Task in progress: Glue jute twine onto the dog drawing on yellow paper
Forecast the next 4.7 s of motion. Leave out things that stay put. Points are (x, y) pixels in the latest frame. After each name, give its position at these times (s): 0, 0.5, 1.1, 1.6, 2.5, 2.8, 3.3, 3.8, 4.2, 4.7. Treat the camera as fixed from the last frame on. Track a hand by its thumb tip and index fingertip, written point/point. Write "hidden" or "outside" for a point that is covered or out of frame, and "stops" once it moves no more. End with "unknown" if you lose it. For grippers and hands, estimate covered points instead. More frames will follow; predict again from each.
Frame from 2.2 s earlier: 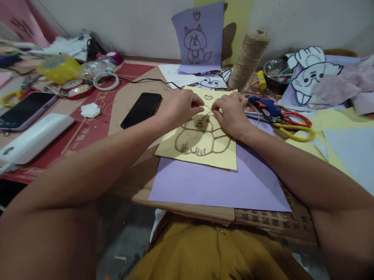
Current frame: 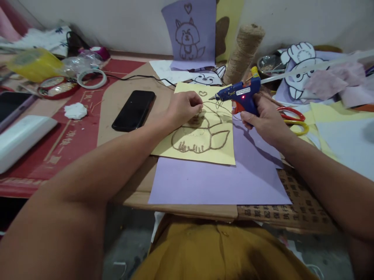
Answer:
blue hot glue gun: (243, 93) (227, 104) (225, 104) (225, 105) (225, 105) (226, 105) (226, 104) (228, 104) (229, 102) (227, 104)
right hand: (236, 111)/(238, 105) (226, 117)/(224, 110) (225, 118)/(223, 112) (225, 118)/(222, 111) (224, 118)/(224, 111) (226, 118)/(225, 110) (225, 116)/(225, 110) (227, 117)/(227, 111) stops

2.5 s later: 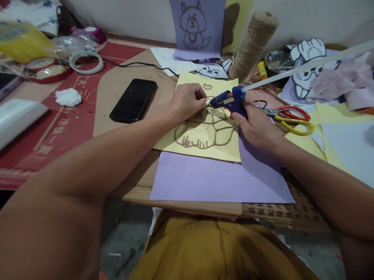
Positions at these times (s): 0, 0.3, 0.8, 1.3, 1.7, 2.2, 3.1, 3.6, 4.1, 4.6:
blue hot glue gun: (232, 100) (233, 99) (233, 99) (235, 99) (236, 97) (233, 99) (238, 96) (241, 97) (257, 87) (277, 95)
right hand: (230, 113)/(229, 106) (232, 113)/(231, 105) (230, 112)/(230, 105) (232, 112)/(232, 106) (235, 110)/(233, 106) (233, 113)/(232, 105) (234, 108)/(233, 106) (237, 110)/(235, 103) (253, 96)/(256, 101) (276, 81)/(277, 92)

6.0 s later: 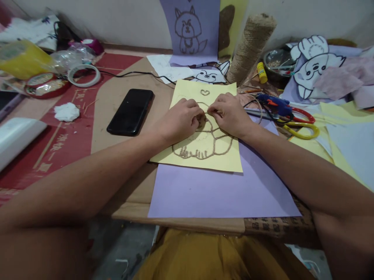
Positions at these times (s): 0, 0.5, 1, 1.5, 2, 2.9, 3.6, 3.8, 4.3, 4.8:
right hand: (212, 112)/(206, 115) (209, 113)/(207, 119) (211, 115)/(208, 120) (214, 114)/(205, 116) (211, 114)/(208, 121) (217, 112)/(207, 110) (218, 112)/(209, 107) (218, 112)/(208, 108) (215, 113)/(212, 114) (215, 114)/(211, 117)

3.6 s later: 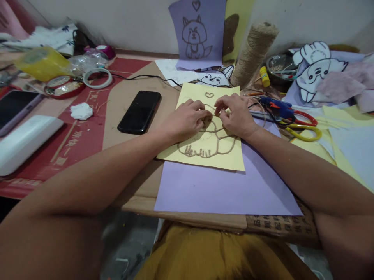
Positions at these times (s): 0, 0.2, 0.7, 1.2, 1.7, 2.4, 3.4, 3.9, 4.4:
left hand: (199, 119)/(211, 118) (200, 118)/(210, 116) (201, 118)/(210, 117) (200, 118)/(209, 117) (188, 102)/(199, 100) (187, 104)/(197, 105) (200, 118)/(210, 118) stops
right hand: (222, 113)/(213, 109) (222, 113)/(212, 109) (219, 114)/(216, 116) (219, 115)/(214, 118) (218, 116)/(213, 120) (220, 115)/(213, 121) (221, 113)/(216, 115) (221, 115)/(216, 118) (221, 115)/(214, 119)

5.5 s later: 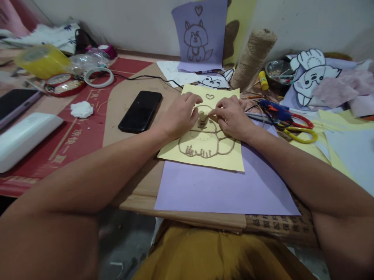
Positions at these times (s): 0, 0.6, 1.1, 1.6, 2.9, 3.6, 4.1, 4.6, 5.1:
blue hot glue gun: (276, 110) (276, 110) (276, 110) (276, 110) (303, 78) (251, 107) (241, 111) stops
jute twine strand: (209, 114) (208, 111) (216, 111) (223, 113) (224, 104) (221, 102) stops
left hand: (194, 110)/(202, 106) (195, 109)/(201, 105) (197, 110)/(199, 111) (212, 113)/(215, 114) (213, 110)/(215, 111) stops
right hand: (215, 115)/(207, 118) (215, 116)/(205, 114) (221, 113)/(220, 113) (227, 112)/(228, 116) (278, 102)/(291, 96) (243, 122)/(244, 117) (237, 124)/(238, 123) (236, 124)/(238, 122) (234, 124)/(237, 120)

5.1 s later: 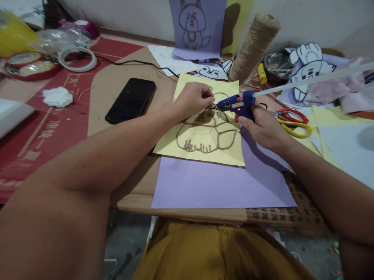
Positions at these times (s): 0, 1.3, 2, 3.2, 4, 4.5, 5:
blue hot glue gun: (239, 103) (239, 103) (239, 103) (241, 102) (264, 92) (282, 99) (278, 103)
jute twine strand: (219, 94) (219, 93) (220, 94) (220, 93) (221, 93) (224, 102) (223, 102)
right hand: (233, 118)/(236, 114) (233, 118)/(233, 109) (235, 117)/(233, 108) (236, 117)/(235, 101) (257, 102)/(260, 99) (280, 96)/(286, 96) (287, 91)/(292, 94)

